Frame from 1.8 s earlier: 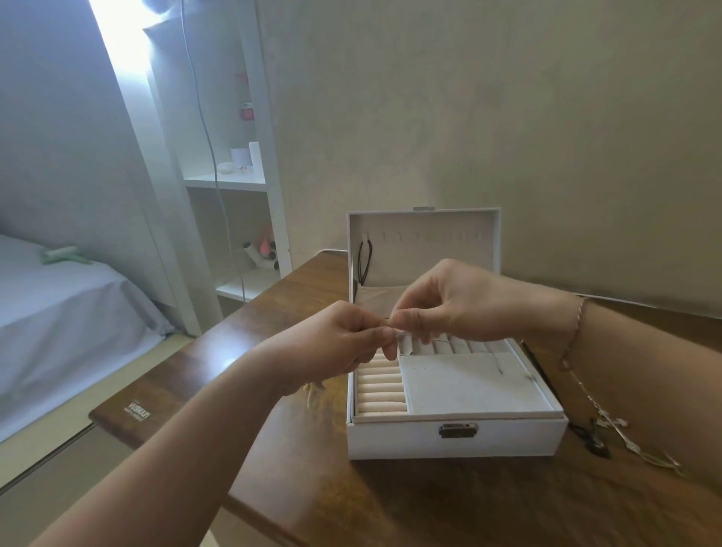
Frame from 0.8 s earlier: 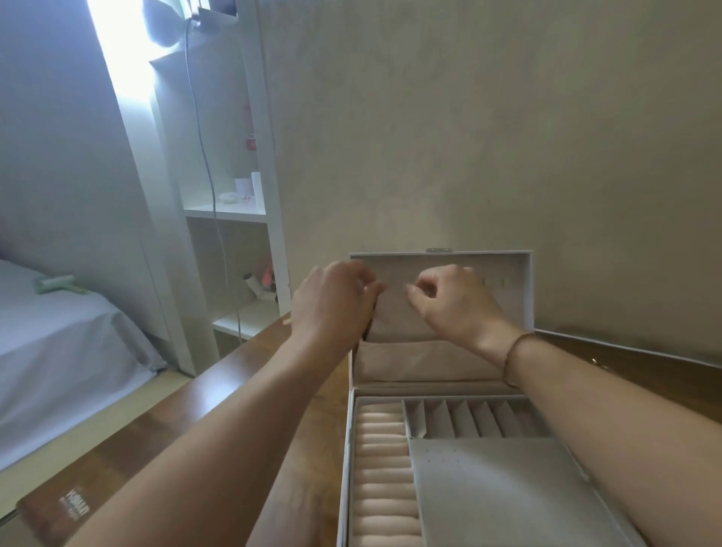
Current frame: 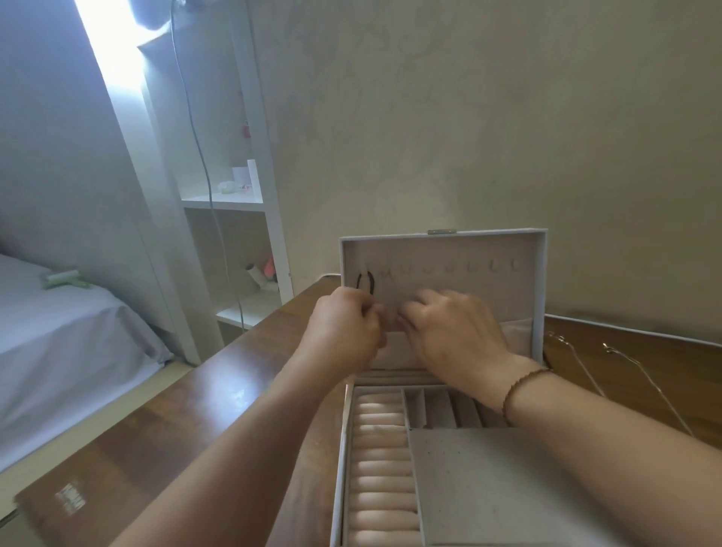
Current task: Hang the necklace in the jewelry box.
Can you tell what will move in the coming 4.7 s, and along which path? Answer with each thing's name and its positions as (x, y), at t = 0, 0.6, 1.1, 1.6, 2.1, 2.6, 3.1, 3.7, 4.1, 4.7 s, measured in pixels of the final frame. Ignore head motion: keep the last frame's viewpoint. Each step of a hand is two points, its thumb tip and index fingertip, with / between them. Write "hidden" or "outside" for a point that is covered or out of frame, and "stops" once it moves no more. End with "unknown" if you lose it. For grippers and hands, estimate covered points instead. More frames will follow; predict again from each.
thin silver necklace with pale pendant: (387, 293) (388, 345) (407, 313) (386, 304) (388, 296) stops
left hand: (376, 304)/(384, 328) (378, 292)/(398, 304) (382, 318)/(383, 292) (386, 346)/(395, 339) (385, 317)/(384, 316) (384, 337)/(387, 333) (377, 337)/(387, 331) (391, 332)/(408, 325) (478, 368)/(504, 371) (601, 440)/(637, 456)
right hand: (401, 322)/(413, 329) (370, 322)/(389, 344) (402, 289)/(404, 301) (398, 329)/(400, 345) (405, 345)/(396, 343) (413, 350)/(408, 353) (414, 337)/(407, 339) (510, 298)/(513, 303) (627, 511)/(632, 491) outside/(648, 509)

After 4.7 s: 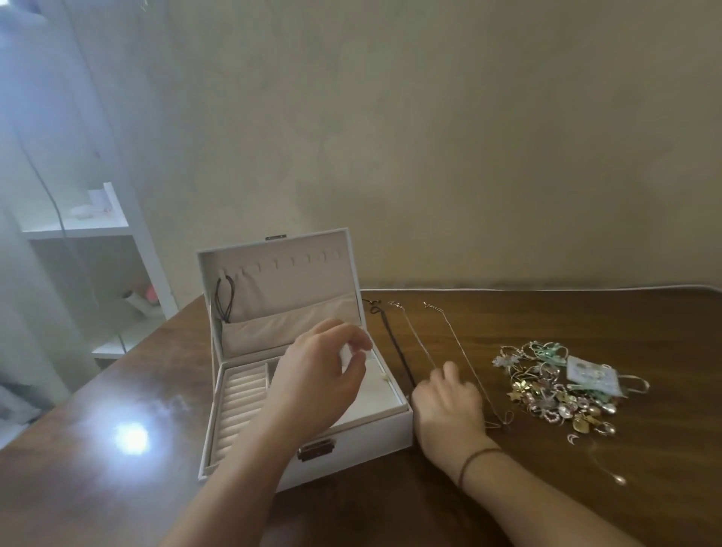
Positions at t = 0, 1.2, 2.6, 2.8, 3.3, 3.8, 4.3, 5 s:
dark brown cord necklace with dark pendant: (397, 347) (496, 428) (449, 308) (410, 288) (247, 268) (244, 260) (246, 270) (252, 267)
left hand: (364, 350)/(375, 351) (470, 430)/(477, 432) (375, 161)/(354, 200) (366, 161)/(344, 203) (191, 260)/(167, 283) (207, 277)/(203, 285) (209, 298)/(209, 303) (179, 229)/(165, 262)
right hand: (433, 413)/(423, 393) (527, 475)/(501, 425) (518, 306)/(450, 384) (417, 249)/(366, 322) (287, 266)/(299, 292) (270, 252)/(299, 270) (267, 271)/(283, 292) (287, 283)/(287, 298)

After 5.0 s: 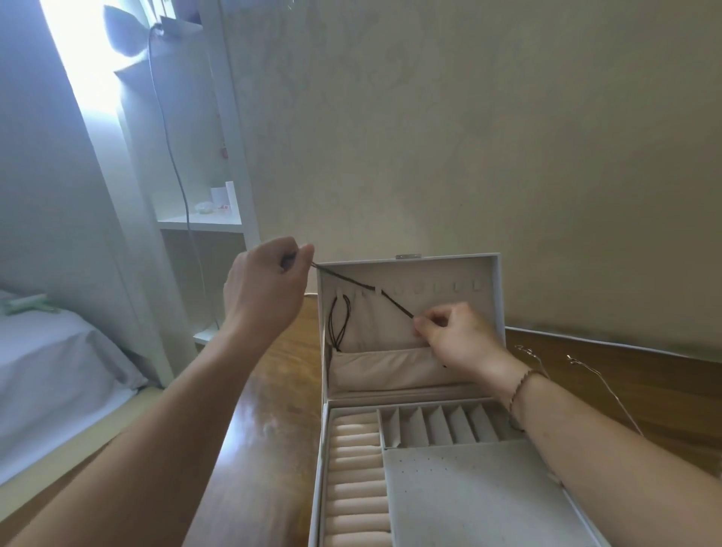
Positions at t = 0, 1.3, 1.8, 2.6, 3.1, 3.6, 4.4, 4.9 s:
dark brown cord necklace with dark pendant: (378, 291) (373, 327) (410, 337) (383, 322) (391, 316) stops
thin chain necklace with cross pendant: (535, 359) (535, 359) (535, 359) (535, 359) (535, 359) (535, 359) (535, 359) (576, 416)
left hand: (307, 238)/(287, 275) (369, 405)/(336, 437) (374, 365)/(391, 353) (380, 361)/(393, 357) (376, 352)/(386, 335) (387, 363)/(393, 358) (553, 463)/(562, 459) (693, 469)/(659, 468)
right hand: (413, 315)/(411, 333) (411, 336)/(398, 318) (424, 294)/(417, 317) (384, 303)/(381, 322) (425, 372)/(401, 340) (464, 351)/(444, 333) (630, 496)/(617, 491) (654, 434)/(636, 417)

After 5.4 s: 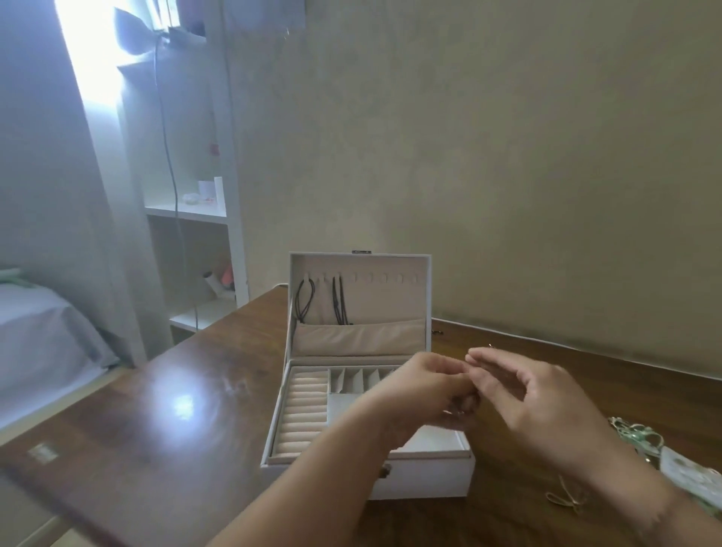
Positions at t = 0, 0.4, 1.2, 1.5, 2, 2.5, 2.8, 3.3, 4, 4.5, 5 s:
thin chain necklace with cross pendant: (470, 378) (469, 349) (363, 278) (360, 281) (360, 298) (367, 315) (366, 307) (368, 304) (354, 299) stops
left hand: (483, 378)/(493, 395) (378, 307)/(373, 324) (328, 263)/(313, 283) (328, 266)/(311, 282) (345, 281)/(326, 304) (344, 309)/(361, 303) (349, 298)/(364, 286) (351, 313)/(353, 315) (342, 331)/(341, 329) (332, 327)/(343, 322) (368, 344)/(366, 338)
right hand: (472, 370)/(460, 352) (448, 310)/(449, 337) (385, 275)/(396, 293) (384, 282)/(392, 295) (362, 309)/(365, 319) (377, 332)/(381, 346) (383, 336)/(388, 348) (378, 321)/(376, 336) (357, 285)/(354, 295) (400, 315)/(383, 310) (458, 419)/(445, 396)

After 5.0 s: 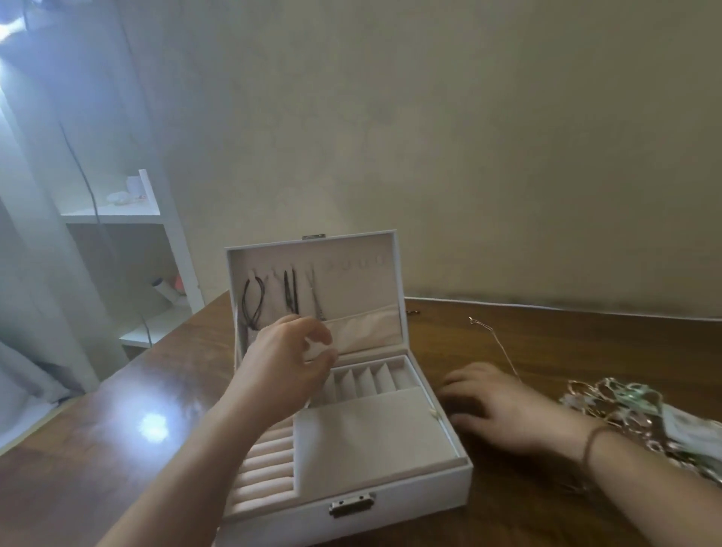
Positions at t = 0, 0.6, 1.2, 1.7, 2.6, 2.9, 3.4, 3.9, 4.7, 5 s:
black cord necklace with cube pendant: (414, 314) (454, 406) (502, 457) (533, 482) (436, 522) (348, 465) (308, 426) (412, 297) (344, 274) (328, 259)
left hand: (336, 347)/(333, 339) (411, 406)/(415, 412) (479, 404)/(528, 440) (529, 467)/(509, 516) outside outside (318, 217)/(367, 251) (348, 316)/(349, 369) (336, 259)/(294, 294) (310, 242)/(291, 269)
right hand: (449, 413)/(432, 388) (487, 465)/(467, 439) (503, 441)/(480, 421) (554, 427)/(473, 451) (621, 331)/(532, 327) (440, 241)/(332, 223) (347, 166)/(210, 175) (623, 182)/(585, 187) (353, 272)/(381, 298) (346, 258)/(372, 282)

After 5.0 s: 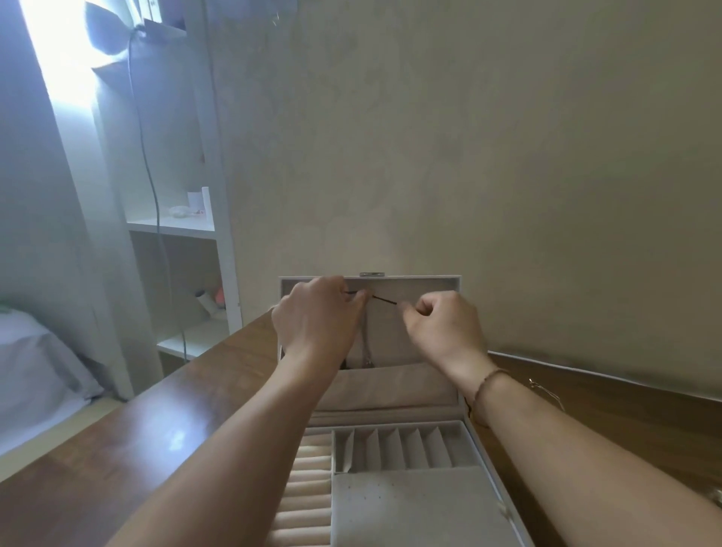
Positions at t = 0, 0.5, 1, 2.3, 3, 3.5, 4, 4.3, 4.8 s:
black cord necklace with cube pendant: (384, 300) (387, 323) (401, 327) (410, 334) (383, 332) (386, 335) (386, 332) (383, 340) (391, 340)
left hand: (366, 279)/(344, 307) (388, 351)/(373, 378) (378, 323)/(387, 331) (382, 361)/(381, 353) (384, 398)/(383, 378) (380, 357)/(384, 356) (386, 395)/(401, 391) (370, 388)/(388, 377) (367, 379)/(390, 390)
right hand: (403, 301)/(431, 332) (393, 335)/(411, 365) (448, 367)/(460, 402) (481, 394)/(486, 435) (387, 350)/(389, 368) (398, 425)/(396, 403) (401, 351)/(387, 355) (402, 386)/(375, 383) (601, 489)/(646, 504)

